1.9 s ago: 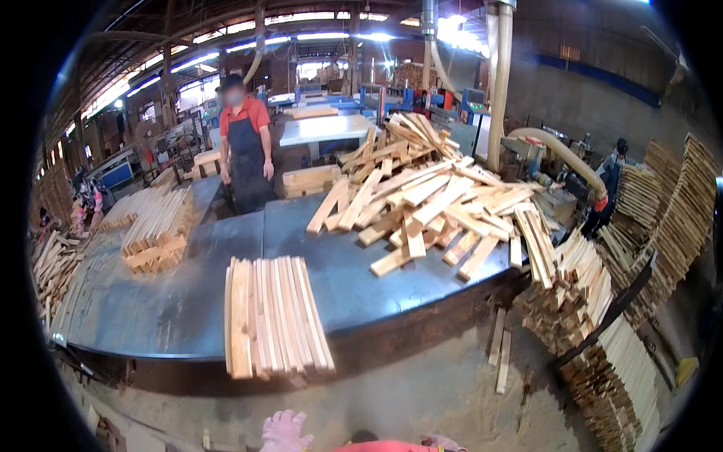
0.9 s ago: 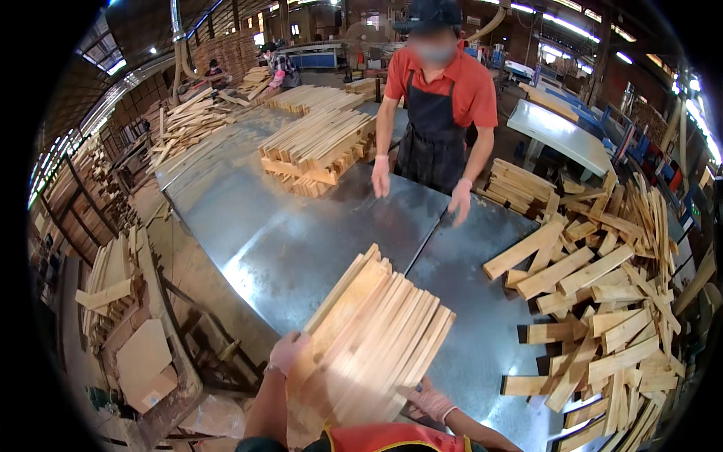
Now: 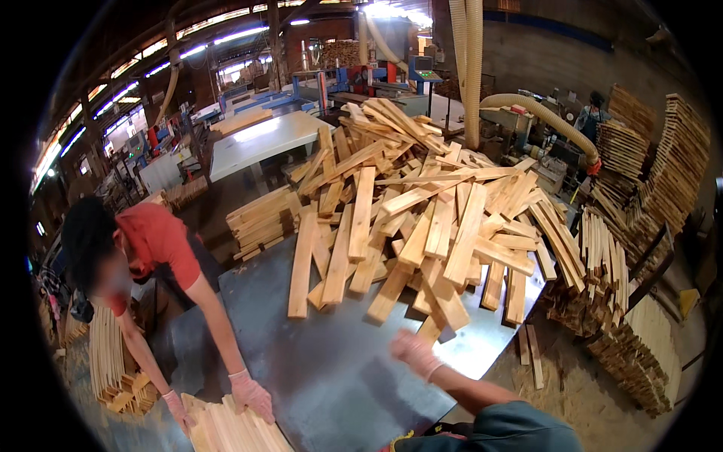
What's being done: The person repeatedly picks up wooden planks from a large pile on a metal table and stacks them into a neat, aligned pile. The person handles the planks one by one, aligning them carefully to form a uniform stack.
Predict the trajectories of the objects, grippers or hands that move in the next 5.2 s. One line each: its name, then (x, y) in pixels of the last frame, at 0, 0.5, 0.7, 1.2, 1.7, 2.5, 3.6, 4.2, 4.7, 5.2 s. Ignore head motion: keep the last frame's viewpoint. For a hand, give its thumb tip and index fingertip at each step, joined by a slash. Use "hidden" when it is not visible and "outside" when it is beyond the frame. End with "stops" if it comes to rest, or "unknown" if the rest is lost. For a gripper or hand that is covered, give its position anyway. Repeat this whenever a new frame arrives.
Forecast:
wooden plank: (418, 235) (420, 245) (411, 298) (380, 190) (405, 123) hidden hidden hidden hidden hidden
wooden plank: (465, 232) (465, 232) (465, 232) (465, 232) (464, 230) (453, 243) (396, 273) (315, 389) (326, 395) (303, 411)
wooden plank: hidden hidden hidden hidden hidden hidden hidden (361, 250) (336, 315) (486, 224)
left hand: (329, 414)/(318, 410) (390, 390)/(377, 389) (392, 390)/(379, 389) (395, 392)/(382, 390) (417, 371)/(403, 370) (468, 391)/(505, 358) (490, 373)/(493, 327) (351, 418)/(344, 422) (357, 415)/(358, 416) (332, 443)/(313, 437)
right hand: (393, 351)/(392, 351) (413, 299)/(414, 307) (408, 387)/(401, 387) (406, 270)/(402, 266) (468, 253)/(474, 244) (456, 294)/(454, 283) (424, 324)/(416, 316) (402, 340)/(386, 322) (400, 332)/(386, 321) (414, 373)/(401, 353)

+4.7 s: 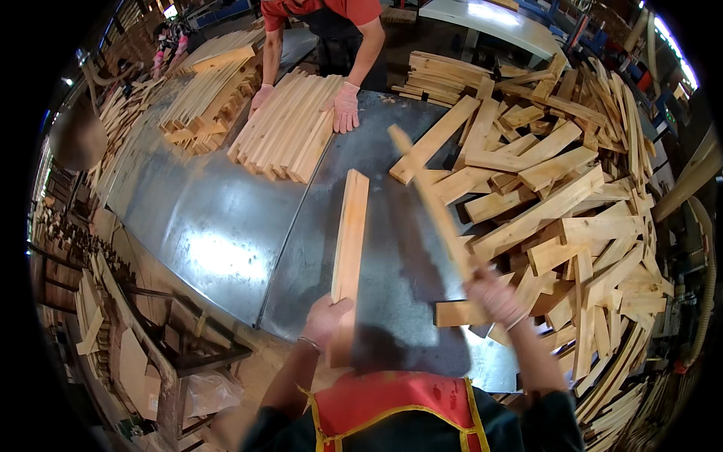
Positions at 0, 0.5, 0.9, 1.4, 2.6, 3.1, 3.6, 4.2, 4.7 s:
wooden plank: (348, 260) (318, 250) (305, 252) (290, 276) stops
wooden plank: (435, 209) (620, 301) (616, 227) (616, 227) (616, 227) hidden hidden hidden hidden
wooden plank: hidden (601, 289) (603, 293) (527, 265) (302, 282) stops
wooden plank: hidden hidden hidden hidden (517, 226) (420, 296) (306, 285) stops
wooden plank: hidden hidden hidden hidden hidden (434, 281) (436, 268) (323, 284) (313, 282)
wooden plank: hidden hidden hidden hidden hidden hidden (560, 310) (560, 310) (576, 282)
left hand: (350, 301)/(351, 301) (308, 296)/(300, 277) (319, 306)/(309, 272) (471, 344)/(465, 312) (395, 339)/(390, 299) (389, 344)/(377, 306) (299, 325)/(279, 296) (306, 329)/(278, 293) (378, 333)/(360, 294)
right hand: (464, 285)/(466, 261) (427, 330)/(442, 300) (596, 286)/(618, 285) (480, 319)/(515, 294) (528, 216)/(544, 218) (431, 295)/(445, 277) (424, 304)/(427, 291) (337, 319)/(339, 299) (560, 300)/(584, 295)

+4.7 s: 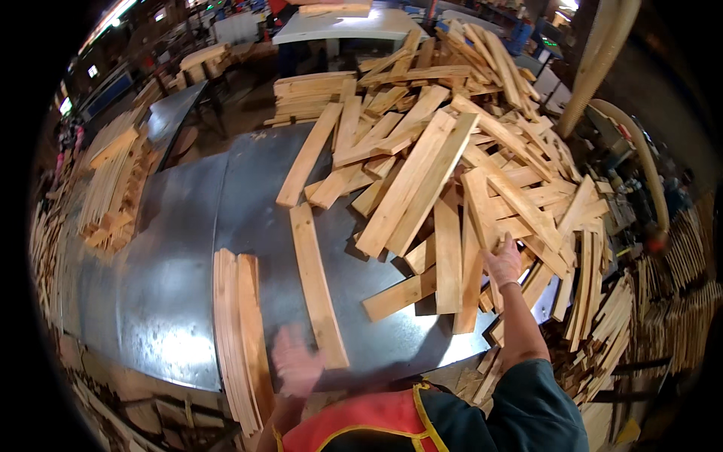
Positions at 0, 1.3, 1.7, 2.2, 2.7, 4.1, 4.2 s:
wooden plank: (316, 288) (243, 333) (218, 334) (273, 294) (577, 275) (588, 287) (588, 287)
wooden plank: (483, 226) (304, 328) (281, 331) (247, 345) hidden hidden hidden
left hand: (325, 354)/(292, 325) (278, 397)/(263, 380) (251, 387)/(237, 356) (295, 351)/(283, 313) (402, 317)/(379, 290) (425, 268)/(430, 269) (422, 274)/(431, 278)
right hand: (485, 249)/(508, 233) (313, 316)/(319, 311) (286, 332)/(293, 326) (306, 348)/(295, 335) (518, 335)/(522, 324) (588, 318)/(595, 311) (581, 314)/(588, 305)

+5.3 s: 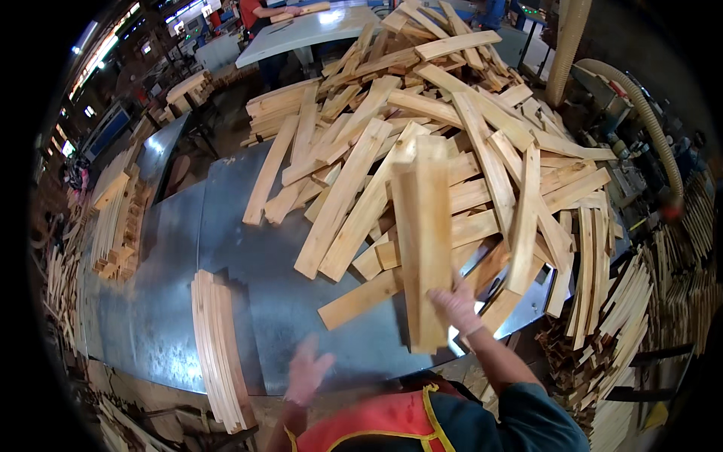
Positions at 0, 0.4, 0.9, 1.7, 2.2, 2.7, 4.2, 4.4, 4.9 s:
wooden plank: (407, 254) (302, 313) (239, 337) (239, 337) hidden hidden hidden hidden hidden
wooden plank: (434, 240) (415, 261) (313, 313) (393, 162) hidden hidden hidden hidden hidden
wooden plank: (524, 217) (524, 217) (524, 217) (465, 187) (422, 215) (304, 282) hidden hidden hidden
wooden plank: hidden hidden hidden hidden (389, 183) (285, 288) (240, 345) (240, 345) hidden
wooden plank: hidden hidden hidden hidden hidden hidden (309, 242) (277, 322) (242, 339)
wooden plank: hidden hidden hidden hidden hidden hidden (392, 280) (329, 317) (260, 339)
left hand: (323, 359)/(311, 340) (312, 325)/(308, 322) (284, 365)/(266, 347) (295, 334)/(274, 307) (394, 269)/(377, 255) (309, 363)/(296, 341) (298, 326)/(295, 308) (288, 385)/(288, 374) (282, 392)/(260, 376)
right hand: (430, 293)/(437, 264) (422, 289)/(434, 271) (324, 346)/(320, 332) (445, 217)/(474, 195) (399, 269)/(431, 240) (326, 358)/(324, 322) (414, 249)/(395, 254) (334, 287)/(331, 293) (274, 320)/(273, 311)

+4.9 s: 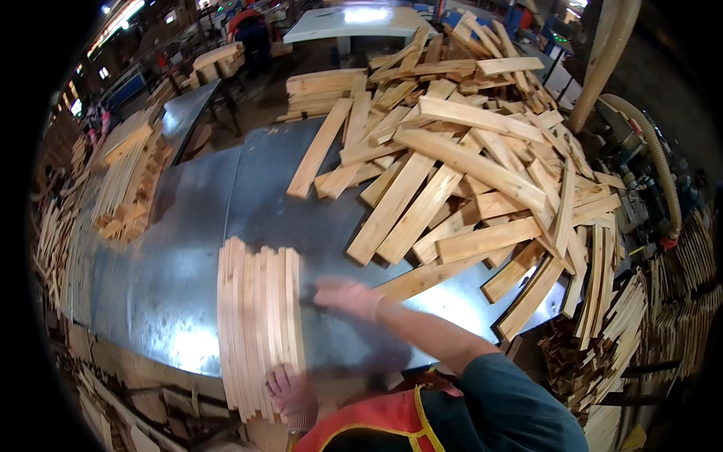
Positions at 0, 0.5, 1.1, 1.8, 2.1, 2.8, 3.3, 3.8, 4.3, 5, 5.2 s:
wooden plank: (474, 164) (446, 189) (332, 274) (299, 337) hidden hidden hidden hidden hidden hidden hidden
wooden plank: (483, 118) (483, 118) (465, 136) (293, 344) hidden hidden hidden hidden hidden hidden hidden
bundle of wooden planks: hidden hidden hidden (289, 339) (316, 323) (288, 180) (321, 295) (311, 292) (311, 292) (332, 293) (282, 309)
bundle of wooden planks: hidden hidden hidden (239, 329) (239, 329) (239, 329) (239, 329) (241, 319) (148, 222) (237, 320) (221, 326)
left hand: (308, 381)/(286, 363) (406, 324)/(390, 306) (341, 352)/(322, 335) (268, 417)/(277, 414) (345, 411)/(338, 410) (286, 256)/(233, 233) (301, 350)/(299, 335) (245, 322)/(229, 314) (173, 280)/(138, 251) (242, 337)/(235, 327) (234, 345)/(227, 338)
right hand: (320, 301)/(318, 292) (455, 206)/(458, 203) (458, 147)/(456, 150) (318, 363)/(318, 353) (338, 319)/(350, 298) (311, 235)/(319, 200) (371, 322)/(362, 305) (251, 327)/(259, 320) (193, 284)/(201, 241) (349, 290)/(357, 283) (296, 325)/(314, 308)

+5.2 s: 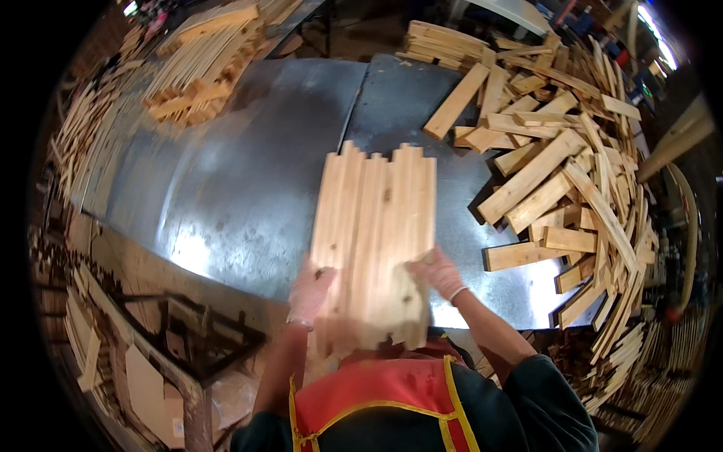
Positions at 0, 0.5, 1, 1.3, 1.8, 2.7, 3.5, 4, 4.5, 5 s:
bundle of wooden planks: (402, 243) (307, 231) (352, 223) stops
bundle of wooden planks: (342, 246) (260, 216) (266, 232) stops
wooden plank with orange stain: hidden (610, 217) (604, 220) (602, 221) (558, 224) (620, 84) stops
wooden plank with orange stain: hidden hidden hidden hidden hidden (583, 171) (556, 178) hidden hidden hidden
wooden plank: hidden hidden hidden hidden hidden hidden (514, 222) (438, 230) (537, 212) hidden
wooden plank: hidden hidden hidden hidden hidden hidden (564, 228) (509, 224) (509, 224) (509, 214)
left hand: (330, 270)/(314, 260) (227, 255)/(208, 248) (409, 321)/(405, 295) (501, 326)/(494, 306) (493, 317)/(494, 300) (522, 318)/(512, 296) (517, 281)/(510, 273) (454, 295)/(449, 283) (472, 287)/(467, 267) (500, 293)/(485, 272)
right hand: (408, 263)/(423, 250) (327, 264)/(329, 250) (610, 231)/(618, 214) (596, 242)/(580, 238) (512, 300)/(508, 287) (618, 264)/(632, 251) (534, 221)/(543, 203) (522, 207)/(524, 202) (532, 241)/(527, 219) (620, 182)/(627, 177)

